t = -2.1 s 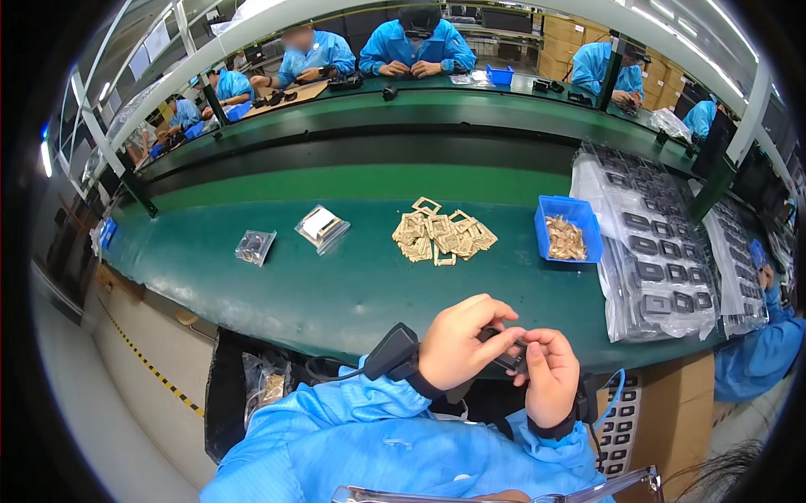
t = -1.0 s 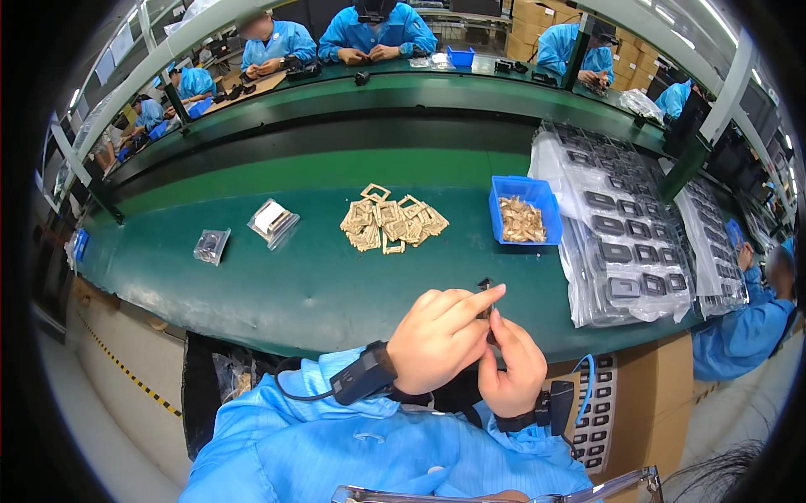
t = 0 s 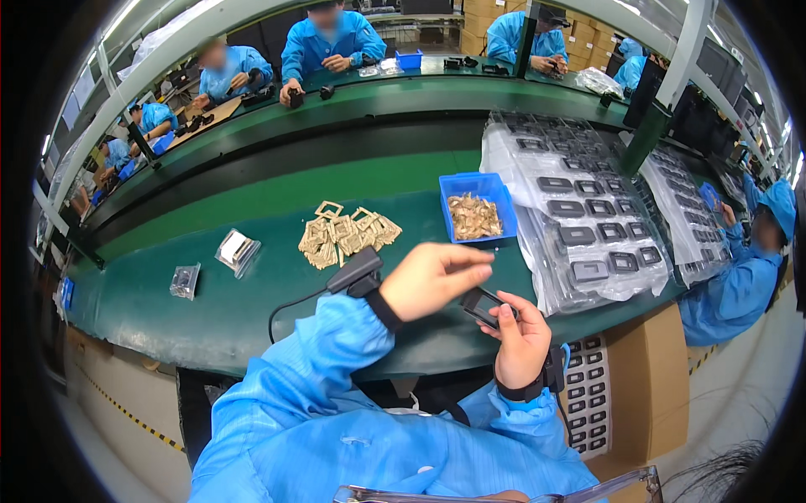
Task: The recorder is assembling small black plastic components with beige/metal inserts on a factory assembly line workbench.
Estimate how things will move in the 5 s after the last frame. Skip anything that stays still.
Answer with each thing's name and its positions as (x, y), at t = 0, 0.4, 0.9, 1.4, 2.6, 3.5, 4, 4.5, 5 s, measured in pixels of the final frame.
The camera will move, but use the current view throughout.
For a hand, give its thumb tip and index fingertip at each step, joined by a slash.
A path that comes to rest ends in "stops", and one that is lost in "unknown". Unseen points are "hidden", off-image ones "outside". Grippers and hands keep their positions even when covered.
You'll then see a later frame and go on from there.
black plastic housing with window: (487, 308) (462, 349) (447, 356) (421, 375) hidden hidden hidden hidden hidden
beige-backed adhesive frame: hidden hidden hidden hidden hidden (382, 251) (455, 314) (469, 288) (480, 267)
left hand: (484, 276)/(492, 262) (459, 334)/(467, 323) (443, 344)/(428, 343) (432, 354)/(409, 356) (336, 240)/(340, 228) (362, 273)/(366, 261) (448, 310)/(456, 289) (472, 298)/(478, 283) (462, 246)/(470, 239)
right hand: (502, 307)/(500, 293) (488, 336)/(483, 328) (495, 330)/(463, 332) (441, 381)/(435, 355) (572, 173)/(568, 167) (426, 292)/(420, 283) (461, 299)/(450, 288) (488, 285)/(478, 284) (500, 265)/(487, 266)

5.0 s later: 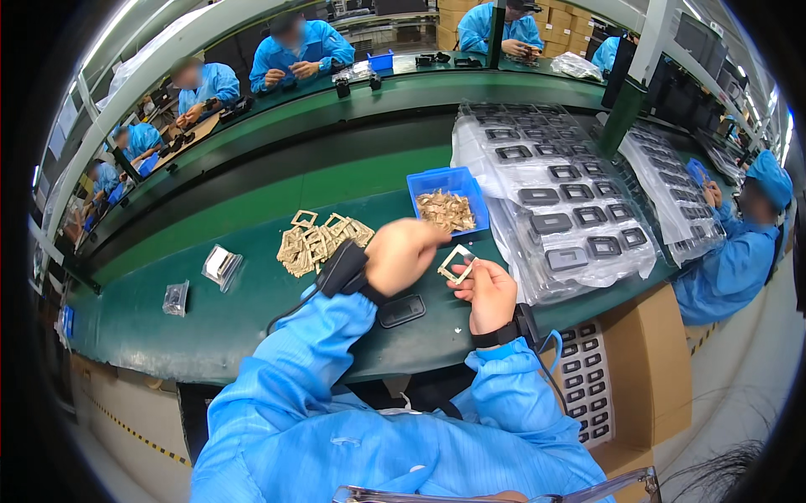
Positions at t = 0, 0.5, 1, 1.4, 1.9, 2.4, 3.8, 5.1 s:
beige-backed adhesive frame: (457, 264) (444, 267) (462, 268) (444, 283) (412, 327) (402, 310) stops
left hand: (434, 245)/(442, 237) (430, 283)/(428, 274) (432, 232)/(426, 227) (431, 279)/(438, 264) (391, 336)/(400, 328) (389, 338)/(389, 309) (407, 346)/(403, 329) (399, 297)/(400, 290)
right hand: (477, 261)/(464, 262) (447, 280)/(444, 268) (471, 269)/(472, 260) (453, 283)/(455, 269) (430, 346)/(423, 330) (426, 314)/(419, 307) (422, 304)/(420, 289) (417, 304)/(420, 296)

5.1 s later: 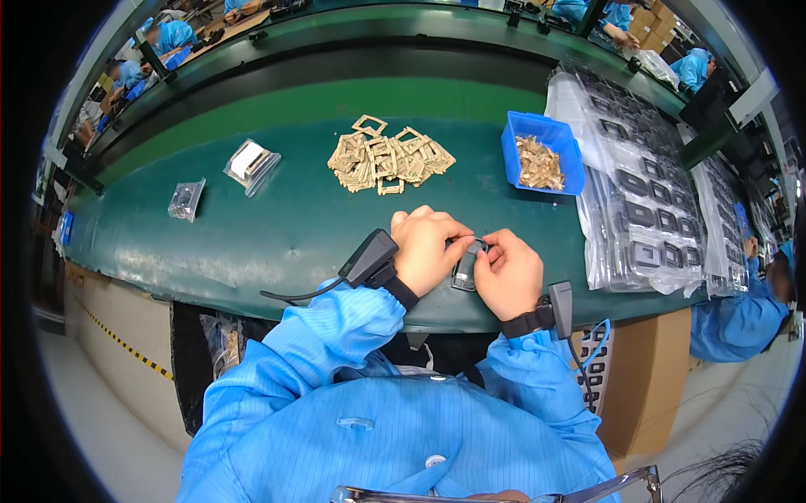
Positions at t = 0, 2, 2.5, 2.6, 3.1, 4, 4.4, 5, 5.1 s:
black plastic housing with window: (469, 265) (541, 256) (553, 296) (553, 305) (541, 316) (517, 299) (519, 277) (530, 274) (532, 273)
left hand: (467, 240)/(468, 232) (523, 153)/(526, 146) (546, 293)/(559, 273) (545, 299)/(559, 283) (529, 307)/(516, 302) (516, 278)/(506, 263) (501, 289)/(519, 276) (516, 313)/(534, 298) (516, 314)/(533, 301)
right hand: (481, 253)/(488, 244) (568, 271)/(565, 249) (581, 302)/(570, 287) (583, 312)/(570, 299) (571, 315)/(555, 289) (543, 298)/(539, 282) (517, 316)/(536, 277) (517, 318)/(539, 285) (519, 315)/(540, 284)

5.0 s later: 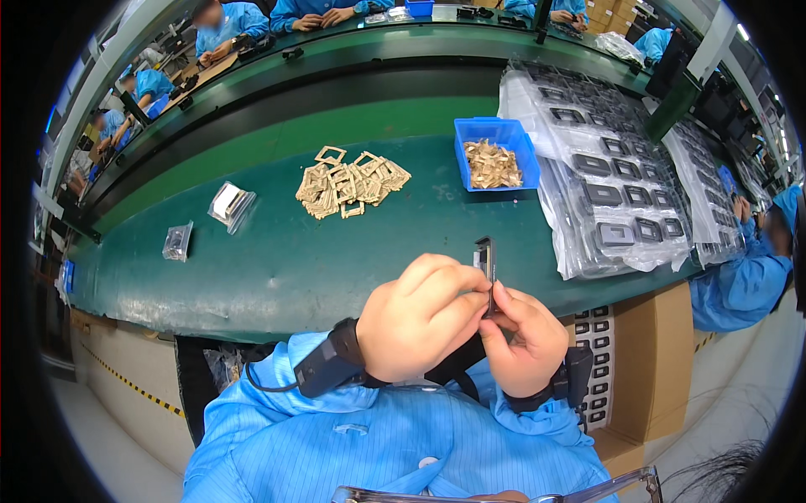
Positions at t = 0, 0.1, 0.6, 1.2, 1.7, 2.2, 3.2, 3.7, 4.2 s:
black plastic housing with window: (486, 274) (489, 273) (507, 262) (520, 251) (500, 273) (495, 278) (497, 268) (519, 270) (508, 301)
left hand: (473, 314)/(485, 297) (473, 315)/(484, 300) (485, 179)/(480, 175) (514, 247)/(519, 234) (495, 295)/(498, 284) (487, 314)/(494, 300) (488, 279)/(486, 273) (475, 151)/(484, 140) (491, 293)/(500, 275)
right hand: (480, 319)/(493, 284) (482, 316)/(494, 283) (505, 297)/(523, 262) (512, 287)/(530, 255) (493, 315)/(510, 283) (488, 322)/(504, 294) (495, 308)/(512, 279) (526, 289)/(537, 261) (520, 297)/(521, 287)

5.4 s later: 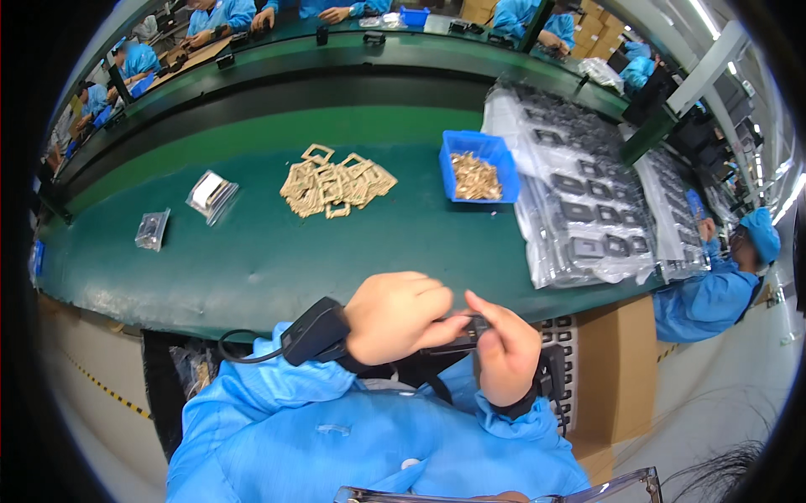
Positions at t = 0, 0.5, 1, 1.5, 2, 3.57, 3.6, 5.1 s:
black plastic housing with window: (463, 329) (557, 153) hidden hidden hidden hidden hidden hidden
black plastic housing with window: (569, 185) (569, 185) (565, 185) (567, 180) (392, 275) stops
left hand: (459, 322)/(426, 319) (387, 251)/(391, 246) (397, 265)/(397, 264) (384, 253)/(381, 250) (332, 207)/(333, 198) (467, 188)/(462, 182) (467, 176)/(463, 170) (465, 207)/(457, 202)
right hand: (478, 332)/(477, 299) (575, 166)/(571, 161) (584, 186)/(575, 183) (568, 176)/(576, 184) (407, 254)/(411, 247) (489, 206)/(475, 207) (494, 205)/(479, 206) (470, 214)/(471, 197)

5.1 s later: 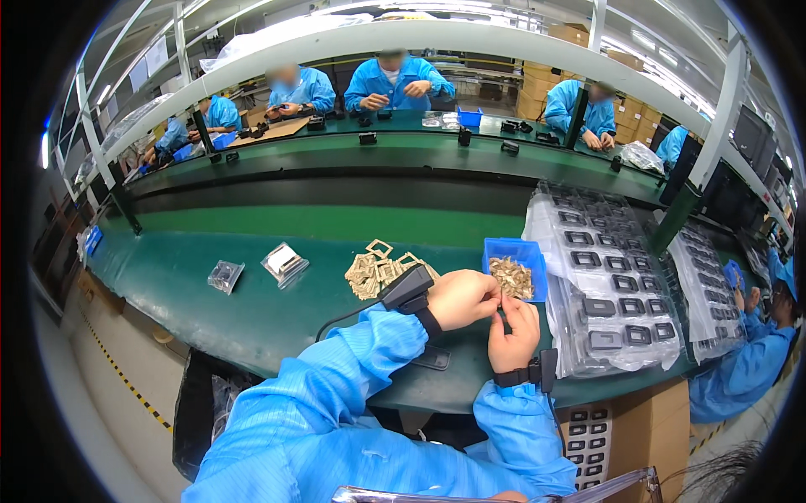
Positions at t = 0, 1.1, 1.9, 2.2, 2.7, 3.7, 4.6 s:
beige-backed adhesive frame: (501, 311) hidden (428, 380) (453, 346) (436, 358) stops
left hand: (497, 304)/(491, 300) (460, 325)/(454, 321) (412, 388)/(414, 351) (401, 357)/(400, 326) (415, 371)/(423, 351) (418, 374)/(422, 365) (428, 342)/(430, 332)
right hand: (502, 311)/(502, 296) (463, 340)/(462, 330) (431, 403)/(437, 388) (455, 361)/(463, 338) (437, 371)/(443, 345) (441, 374)/(444, 346) (449, 352)/(454, 349)

